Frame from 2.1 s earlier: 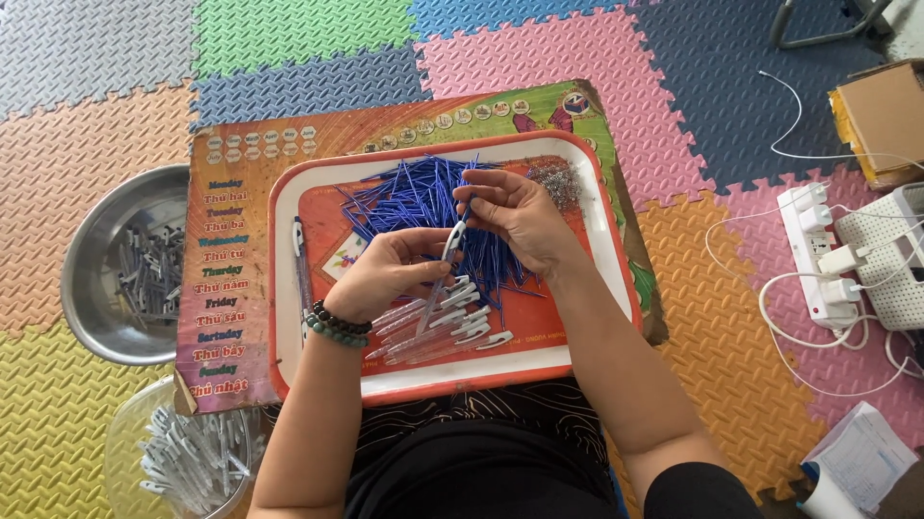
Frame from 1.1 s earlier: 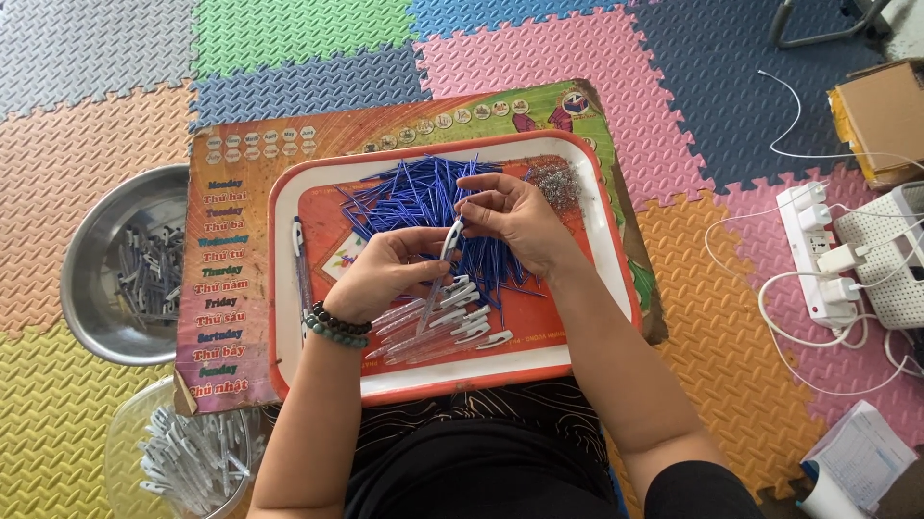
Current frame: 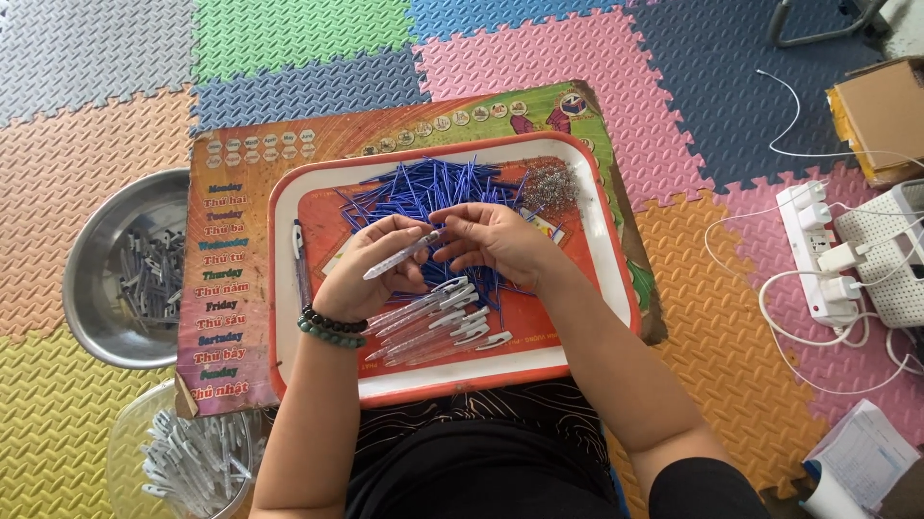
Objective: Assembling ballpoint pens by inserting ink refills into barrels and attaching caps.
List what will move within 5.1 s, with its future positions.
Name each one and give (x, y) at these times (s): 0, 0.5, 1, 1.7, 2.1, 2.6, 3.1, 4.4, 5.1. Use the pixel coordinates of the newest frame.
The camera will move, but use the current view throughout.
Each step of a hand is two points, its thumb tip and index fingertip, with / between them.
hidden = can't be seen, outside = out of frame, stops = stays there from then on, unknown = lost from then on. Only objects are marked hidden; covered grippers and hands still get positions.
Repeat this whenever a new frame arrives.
clear pen with white clip: (403, 255) (394, 265) (413, 273) (419, 304) (419, 304) (419, 304) hidden hidden hidden
clear pen with white clip: (302, 270) (302, 270) (302, 270) (302, 270) (302, 270) (322, 241) (412, 220) (452, 250) (450, 249)
blue ink refill: hidden (447, 213) (508, 171) (585, 144) (579, 140) (553, 141) (516, 159) (493, 183) (493, 186)
left hand: (410, 231)/(423, 225) (407, 233)/(418, 223) (421, 245)/(422, 208) (354, 237)/(357, 220) (309, 259)/(293, 249) (322, 218)/(312, 204) (413, 204)/(428, 202) (445, 223)/(446, 200) (447, 228)/(444, 198)
right hand: (452, 220)/(438, 217) (465, 202)/(449, 198) (506, 171)/(499, 167) (574, 148)/(580, 153) (568, 150)/(567, 158) (539, 157)/(539, 162) (507, 177)/(508, 181) (466, 202)/(470, 196) (458, 209)/(469, 198)

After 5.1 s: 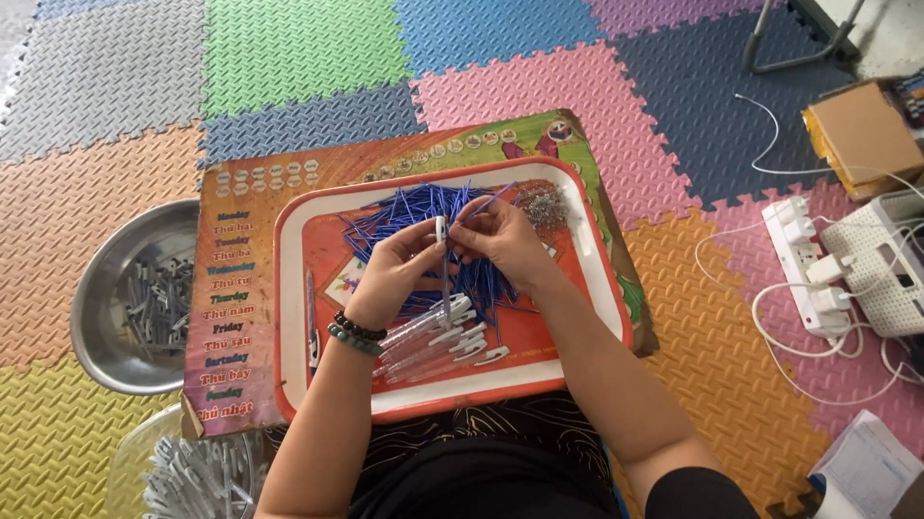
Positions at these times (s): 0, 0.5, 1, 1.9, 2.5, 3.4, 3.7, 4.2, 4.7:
clear pen with white clip: (443, 265) (446, 265) (450, 267) (443, 250) (444, 246) (442, 248) (439, 249) (442, 250) (449, 269)
blue ink refill: (484, 206) (488, 206) (491, 205) (492, 218) (486, 223) (475, 238) (480, 231) (485, 235) hidden
left hand: (441, 246)/(438, 218) (444, 250)/(439, 213) (444, 253)/(437, 216) (429, 239)/(418, 198) (437, 248)/(415, 195) (437, 247)/(412, 191) (434, 248)/(410, 191) (436, 248)/(409, 190) (448, 268)/(436, 207)
right hand: (451, 228)/(461, 218) (454, 224)/(463, 217) (454, 223)/(461, 219) (445, 230)/(455, 223) (432, 228)/(444, 224) (437, 236)/(441, 234) (437, 234)/(444, 229) (435, 234)/(442, 231) (465, 206)/(463, 216)

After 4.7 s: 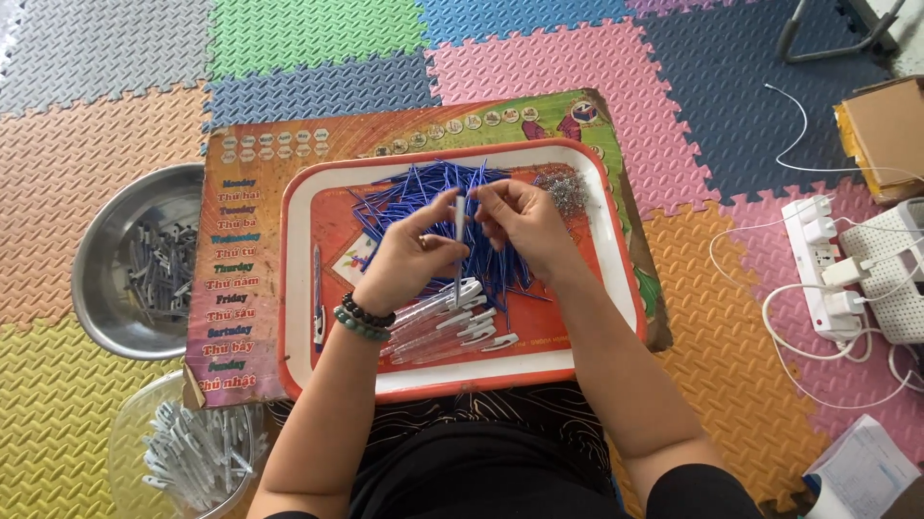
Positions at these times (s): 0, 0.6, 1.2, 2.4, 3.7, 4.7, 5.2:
clear pen with white clip: (459, 251) (463, 266) (441, 259) (393, 238) (293, 198) (381, 295) hidden
blue ink refill: hidden hidden (468, 204) (488, 193) hidden hidden (585, 173)
left hand: (458, 250)/(449, 186) (459, 270)/(464, 197) (440, 233)/(450, 204) (415, 210)/(430, 207) (321, 218)/(317, 220) (378, 325)/(384, 308) (451, 364)/(429, 308)
right hand: (481, 187)/(477, 197) (496, 176)/(485, 182) (481, 190)/(468, 184) (493, 181)/(478, 196) (438, 244)/(436, 237) (421, 252)/(430, 252) (577, 195)/(577, 190)

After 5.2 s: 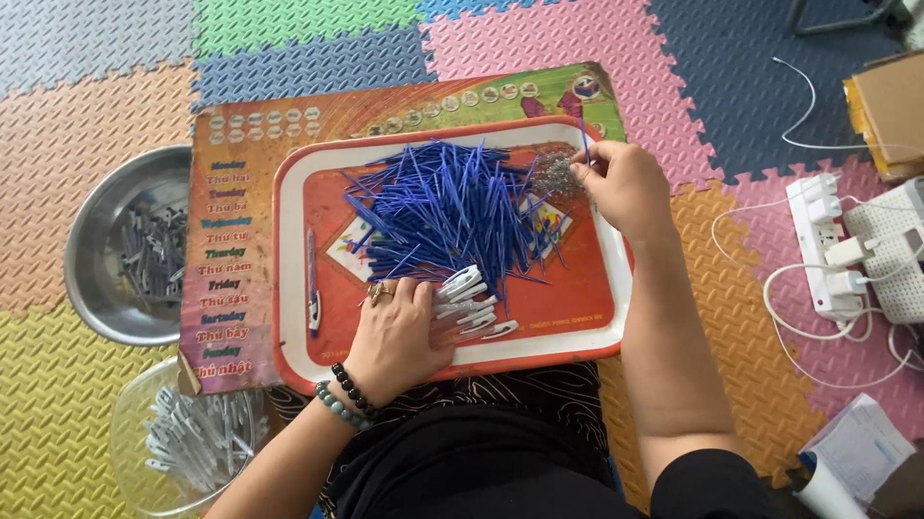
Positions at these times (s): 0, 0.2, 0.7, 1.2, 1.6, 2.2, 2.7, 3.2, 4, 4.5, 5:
clear pen with white clip: (312, 283) (312, 283) (312, 283) (312, 283) (312, 283) (312, 283) (313, 283) (412, 241) (452, 257) stops
bunch of empty clear pen barrels: (440, 310) (438, 307) (431, 318) (329, 279) (100, 430) hidden hidden hidden hidden hidden hidden
blue ink refill: (588, 153) (599, 160) (614, 176) (610, 184) (579, 188) (577, 196) (572, 199) (502, 193) (498, 202) (495, 219) (489, 224)
left hand: (451, 349)/(428, 293) (448, 352)/(428, 290) (424, 351)/(420, 305) (345, 306)/(305, 285) (136, 440)/(115, 447) (99, 381)/(50, 372) (295, 312)/(322, 309) (400, 220)/(402, 193) (453, 251)/(443, 201) stops
right hand: (579, 175)/(578, 170) (582, 172)/(585, 165) (594, 182)/(597, 177) (588, 190)/(595, 188) (560, 197)/(564, 192) (558, 204)/(563, 200) (562, 198)/(558, 213) (474, 217)/(479, 202) (460, 220)/(468, 213) (454, 230)/(464, 225) (454, 237)/(463, 234)

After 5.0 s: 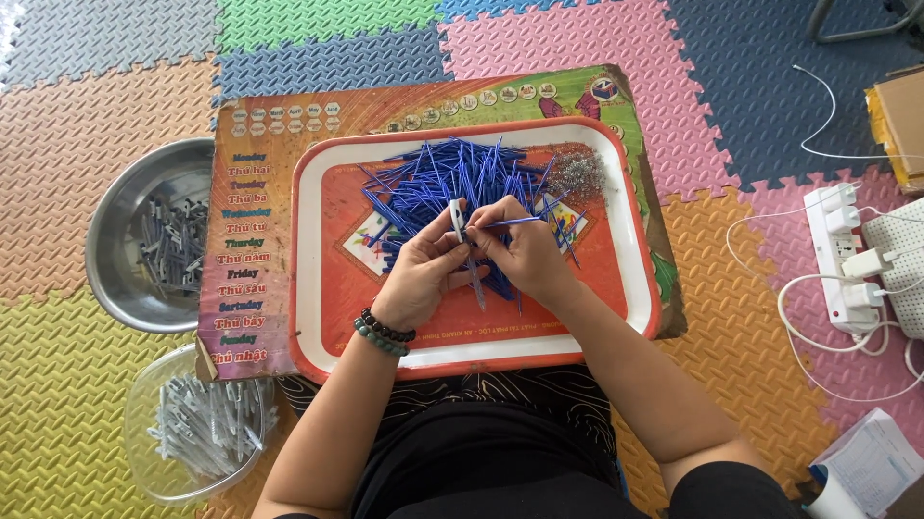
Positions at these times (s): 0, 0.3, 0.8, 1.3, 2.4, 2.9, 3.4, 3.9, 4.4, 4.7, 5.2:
clear pen with white clip: (468, 254) (470, 255) (481, 277) (481, 278) (475, 282) (470, 283) (435, 251) (420, 268) (459, 285) (481, 293) (534, 363)
blue ink refill: (505, 222) (499, 235) (524, 200) (553, 195) (572, 188) (562, 201) (524, 220) (576, 192) (691, 173) (683, 181) (740, 256)
blue ink refill: hidden hidden hidden hidden hidden hidden hidden (498, 206) (588, 155) (598, 161) hidden
left hand: (463, 248)/(457, 201) (464, 247)/(457, 203) (481, 274)/(488, 236) (479, 276)/(489, 241) (471, 276)/(484, 243) (467, 261)/(474, 222) (441, 235)/(460, 232) (433, 240)/(448, 229) (459, 255)/(469, 214) (497, 301)/(502, 288) (453, 300)/(467, 275)
right hand: (469, 233)/(479, 231) (471, 234)/(473, 233) (486, 204)/(495, 221) (496, 201)/(500, 188) (517, 184)/(510, 159) (506, 190)/(509, 175) (481, 237)/(476, 229) (534, 177)/(529, 168) (640, 134)/(650, 138) (642, 137)/(650, 131) (574, 196)/(587, 164)

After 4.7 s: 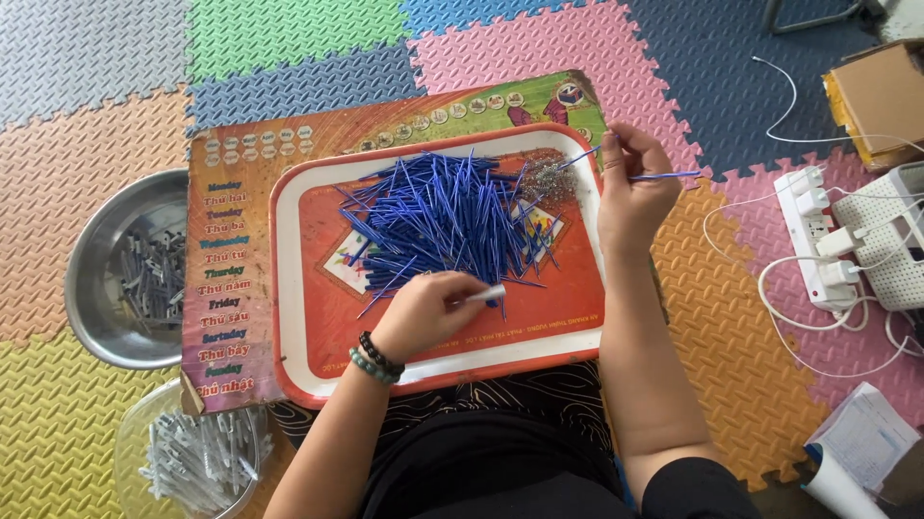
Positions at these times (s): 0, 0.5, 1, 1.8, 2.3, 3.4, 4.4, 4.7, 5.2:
clear pen with white clip: (459, 301) (511, 367) (511, 367) (511, 367) (511, 367) (511, 367) (511, 367) (418, 325) (420, 346)
blue ink refill: (653, 177) (714, 246) (771, 311) (787, 329) (764, 329) (669, 290) (546, 187) (519, 199) (530, 197)
bunch of pens with blue refills: hidden hidden (220, 179) (145, 271) (91, 265) (371, 276) (328, 235) stops
left hand: (481, 307)/(485, 294) (436, 309)/(448, 283) (185, 207)/(181, 192) (181, 296)/(126, 316) (122, 279)/(94, 280) (397, 280)/(390, 289) (415, 323)/(427, 303) (449, 323)/(445, 317) (321, 303)/(311, 280)
right hand: (609, 136)/(617, 131) (548, 198)/(558, 166) (733, 268)/(740, 266) (735, 293)/(736, 294) (716, 296)/(719, 294) (609, 268)/(611, 261) (513, 216)/(525, 189) (496, 242)/(506, 221) (509, 231)/(515, 214)

